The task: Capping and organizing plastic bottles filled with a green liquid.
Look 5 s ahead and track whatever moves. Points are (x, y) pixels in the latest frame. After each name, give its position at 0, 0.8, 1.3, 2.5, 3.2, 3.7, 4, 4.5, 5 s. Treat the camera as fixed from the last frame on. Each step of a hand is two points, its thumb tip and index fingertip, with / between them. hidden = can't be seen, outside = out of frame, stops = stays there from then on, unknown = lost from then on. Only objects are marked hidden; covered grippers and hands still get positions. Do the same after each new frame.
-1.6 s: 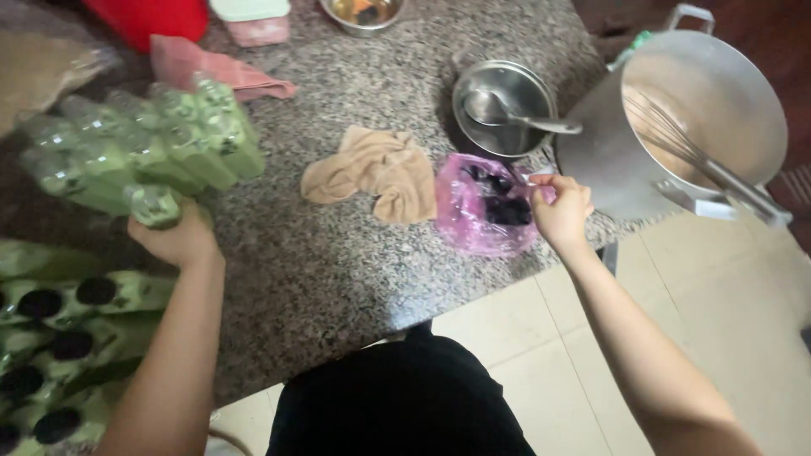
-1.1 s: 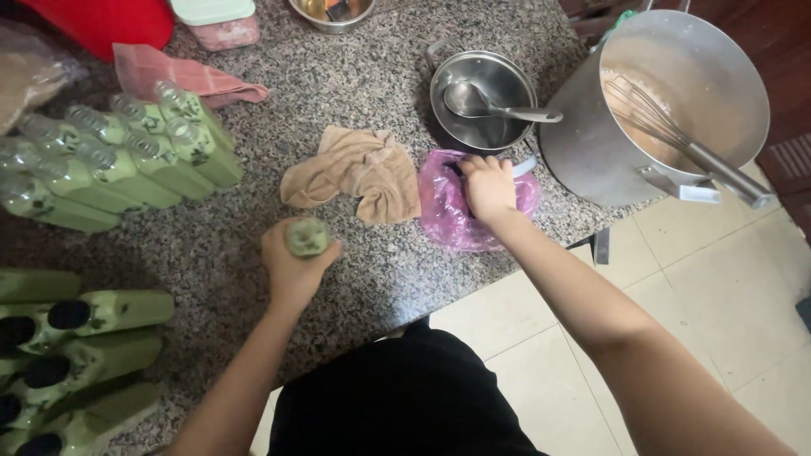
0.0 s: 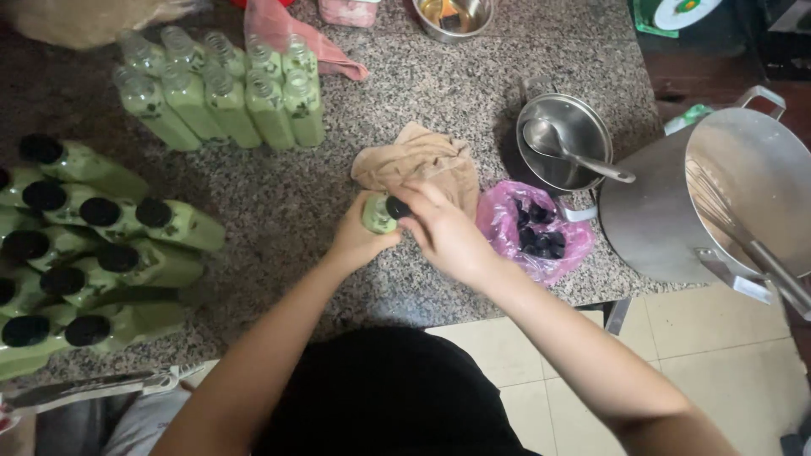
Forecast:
plastic bottle of green liquid: (379, 215) (381, 216) (380, 216) (370, 232) (372, 256) (373, 263) (345, 199) (372, 222) (362, 223)
black bottle cap: (398, 206) (371, 204) (369, 201) (362, 220) (355, 246) hidden hidden hidden hidden
left hand: (400, 232)/(385, 201) (398, 232)/(387, 191) (400, 232)/(383, 194) (396, 243)/(374, 208) (344, 234)/(370, 257) (367, 242)/(387, 283) (277, 204)/(300, 203) (355, 217)/(386, 245) (324, 202)/(356, 221)
right hand: (405, 222)/(396, 188) (396, 220)/(380, 195) (383, 220)/(386, 194) (363, 212)/(384, 201) (392, 201)/(395, 195) (378, 219)/(376, 211) (380, 128)/(384, 111) (385, 173)/(384, 157) (379, 179)/(395, 137)

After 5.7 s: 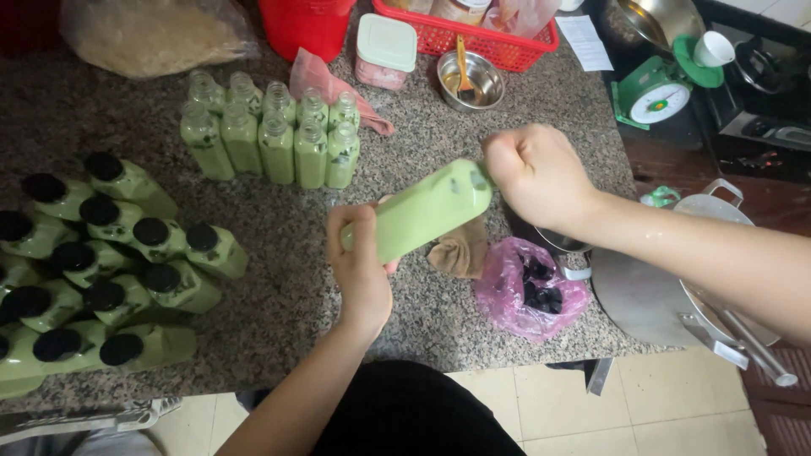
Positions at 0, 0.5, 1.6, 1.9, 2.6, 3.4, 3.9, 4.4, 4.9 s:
plastic bottle of green liquid: (424, 212) (334, 228) (203, 195) stops
plastic bottle of green liquid: (207, 146) (207, 146) (207, 146) (195, 104) (296, 200) (427, 239) (442, 236) stops
black bottle cap: hidden (347, 169) (181, 173) stops
black bottle cap: hidden hidden hidden hidden hidden hidden (541, 263) (490, 262) (481, 261)
left hand: (360, 209)/(367, 214) (288, 259)/(296, 241) (306, 164)/(258, 136) (241, 107)/(174, 60) (300, 199)/(277, 156) (435, 257)/(430, 215) (476, 279)/(469, 240) (504, 283)/(499, 242) (492, 276)/(486, 247)
right hand: (492, 144)/(504, 172) (333, 190)/(346, 176) (468, 206)/(459, 203) (538, 243)/(528, 238) (557, 276)/(555, 272) (542, 276)/(545, 271) (546, 263)/(540, 264) (501, 260)/(482, 258) (503, 262)/(471, 254)

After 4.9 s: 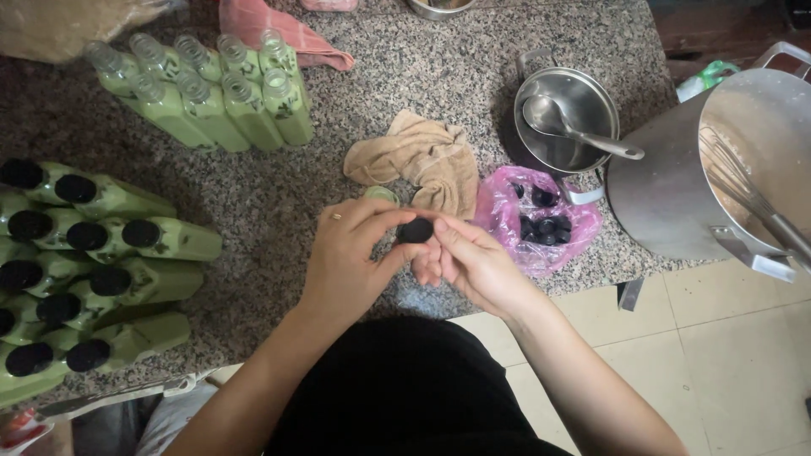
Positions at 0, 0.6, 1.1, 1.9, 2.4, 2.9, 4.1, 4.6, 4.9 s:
plastic bottle of green liquid: (379, 201) (379, 201) (377, 208) (393, 209) (380, 218) (360, 243) (353, 174) (357, 251) (358, 227)
black bottle cap: (414, 231) (417, 234) (386, 195) (395, 198) (385, 202) (410, 202) hidden (416, 229) (448, 213)
left hand: (421, 251)/(409, 216) (402, 269)/(354, 193) (404, 227)/(373, 169) (417, 224)/(392, 200) (400, 234)/(364, 182) (328, 224)/(364, 232) (296, 207)/(284, 183) (306, 206)/(352, 212) (288, 200)/(296, 203)
right hand: (446, 225)/(412, 219) (422, 245)/(412, 221) (389, 210)/(369, 173) (385, 197)/(405, 183) (363, 210)/(375, 188) (365, 253)/(381, 188) (409, 82)/(441, 134) (345, 272)/(377, 220) (379, 235)/(405, 197)

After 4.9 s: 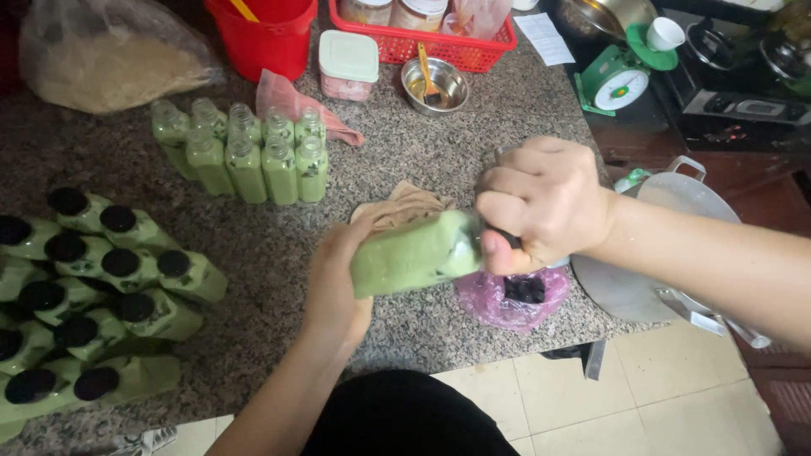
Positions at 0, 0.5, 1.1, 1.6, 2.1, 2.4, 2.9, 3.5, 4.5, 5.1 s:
plastic bottle of green liquid: (416, 255) (400, 213) (405, 227) (413, 276) (414, 229) (384, 230) (249, 231) (214, 234) stops
black bottle cap: (502, 238) hidden hidden (474, 250) (445, 204) (432, 183) (240, 209) (194, 214) stops
beige cloth: (403, 208) (403, 208) (403, 208) (403, 208) (403, 208) (403, 208) (403, 208) (416, 217) (389, 265) (418, 212)
left hand: (361, 229)/(365, 233) (337, 198)/(332, 216) (357, 215)/(356, 227) (389, 240)/(420, 252) (362, 210)/(360, 224) (341, 215)/(367, 210) (261, 335)/(282, 334) (303, 319)/(314, 319) (386, 289)/(375, 254) (369, 173)/(336, 141)
right hand: (481, 234)/(500, 210) (491, 145)/(496, 180) (469, 184)/(482, 189) (462, 260)/(471, 224) (477, 180)/(494, 199) (411, 197)/(439, 186) (231, 231)/(236, 205) (414, 201)/(432, 182) (397, 296)/(415, 256) (452, 187)/(480, 156)

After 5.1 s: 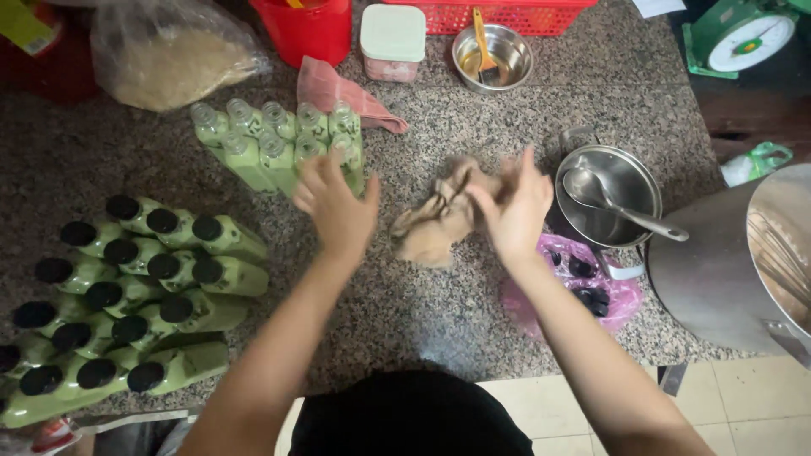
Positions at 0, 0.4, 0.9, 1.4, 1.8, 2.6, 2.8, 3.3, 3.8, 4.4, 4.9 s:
plastic bottle of green liquid: (347, 162) (345, 167) (419, 267) (419, 273) (420, 274) (422, 278) (425, 273) (419, 276) (422, 278) (417, 278) (408, 276)
black bottle cap: hidden hidden hidden (569, 267) (449, 273) (430, 272) (426, 272) hidden hidden hidden hidden
beige cloth: (446, 213) (450, 195) stops
left hand: (380, 182)/(340, 150) (363, 169)/(339, 159) (431, 273)/(416, 254) (437, 296)/(419, 250) (441, 295)/(429, 254) (446, 293)/(427, 248) (443, 294)/(427, 249) (449, 297)/(420, 250) (441, 298)/(428, 265) (439, 303)/(427, 265) (440, 288)/(421, 257)
right hand: (476, 193)/(510, 157) (570, 230)/(570, 223) (573, 280)/(573, 273) (550, 275)/(568, 258) (448, 293)/(448, 260) (418, 268)/(440, 250) (420, 270)/(435, 251) (418, 270)/(436, 244) (413, 294)/(408, 272) (411, 271)/(423, 253) (394, 266)/(407, 254)

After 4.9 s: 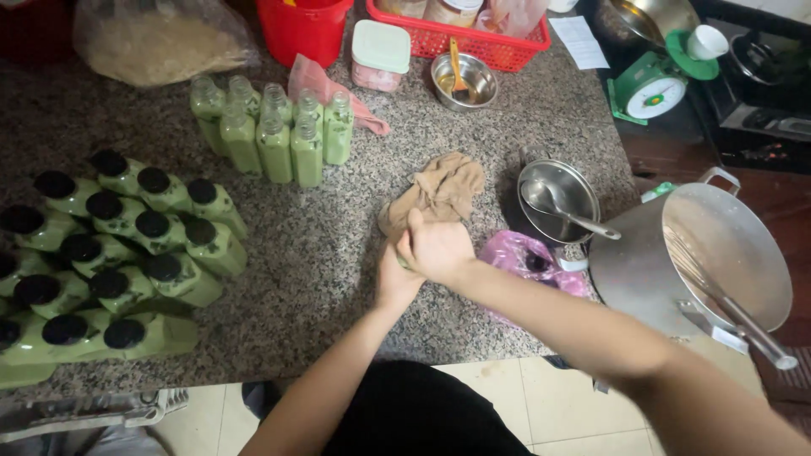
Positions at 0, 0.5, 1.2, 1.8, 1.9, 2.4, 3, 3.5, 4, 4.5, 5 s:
plastic bottle of green liquid: (403, 257) (399, 271) (417, 243) (423, 222) (428, 223) (431, 235) (411, 203) (439, 239) (410, 200) (419, 213) (416, 194)
black bottle cap: hidden (452, 252) hidden hidden hidden hidden (467, 149) hidden hidden hidden (482, 141)
left hand: (439, 263)/(423, 234) (375, 250)/(400, 268) (381, 238)/(406, 255) (360, 218)/(377, 218) (362, 221)/(377, 218) (388, 230)/(422, 249) (358, 209)/(385, 215) (404, 221)/(437, 248) (348, 207)/(372, 204) (378, 207)/(419, 224) (353, 196)/(381, 196)
right hand: (403, 237)/(415, 228) (438, 248)/(446, 232) (469, 180)/(481, 192) (482, 165)/(493, 178) (485, 167)/(501, 189) (477, 160)/(498, 175) (466, 134)/(481, 138) (471, 166)/(491, 161) (464, 119)/(484, 154) (451, 178)/(468, 171) (468, 91)/(508, 172)

